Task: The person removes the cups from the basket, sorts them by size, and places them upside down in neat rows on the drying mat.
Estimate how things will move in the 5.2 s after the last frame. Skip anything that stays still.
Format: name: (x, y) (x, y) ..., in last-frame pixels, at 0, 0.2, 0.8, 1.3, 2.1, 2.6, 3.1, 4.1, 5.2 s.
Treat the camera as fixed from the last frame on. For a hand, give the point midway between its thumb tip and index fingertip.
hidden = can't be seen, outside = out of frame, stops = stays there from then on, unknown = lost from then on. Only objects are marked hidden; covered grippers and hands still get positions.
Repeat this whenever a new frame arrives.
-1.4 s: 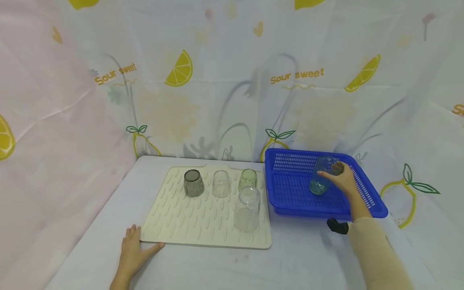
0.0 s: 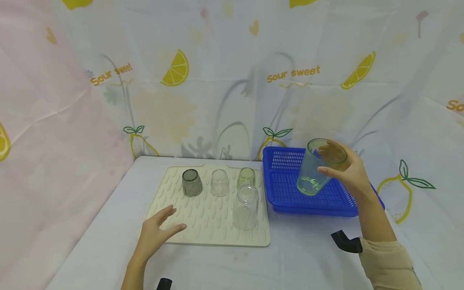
tall green glass: (319, 167) (313, 171) (291, 183) (275, 192) (256, 201) (249, 204) (248, 206) (247, 204) (261, 196)
left hand: (175, 216) (188, 209) (222, 193) (237, 189) (248, 195) (244, 195) (244, 199) (242, 196) (229, 197)
right hand: (320, 155) (314, 160) (289, 173) (271, 183) (252, 192) (252, 192) (253, 199) (243, 220) (280, 191)

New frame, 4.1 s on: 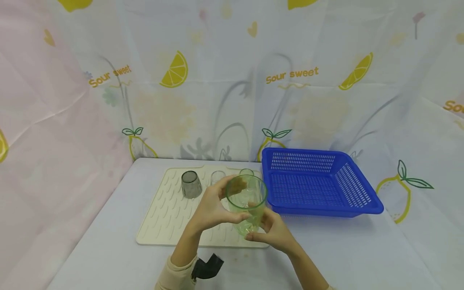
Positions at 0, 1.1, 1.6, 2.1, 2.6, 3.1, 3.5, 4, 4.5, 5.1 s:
tall green glass: (247, 205) (260, 197) (255, 198) (242, 194) (229, 190) (225, 189) (221, 189) (219, 191) (218, 195) (218, 199)
left hand: (242, 197) (229, 199) (228, 204) (203, 209) (162, 220) (145, 241) stops
right hand: (243, 221) (280, 192) (275, 185) (253, 178) (236, 176) (228, 174) (222, 175) (216, 176) (212, 180) (209, 188)

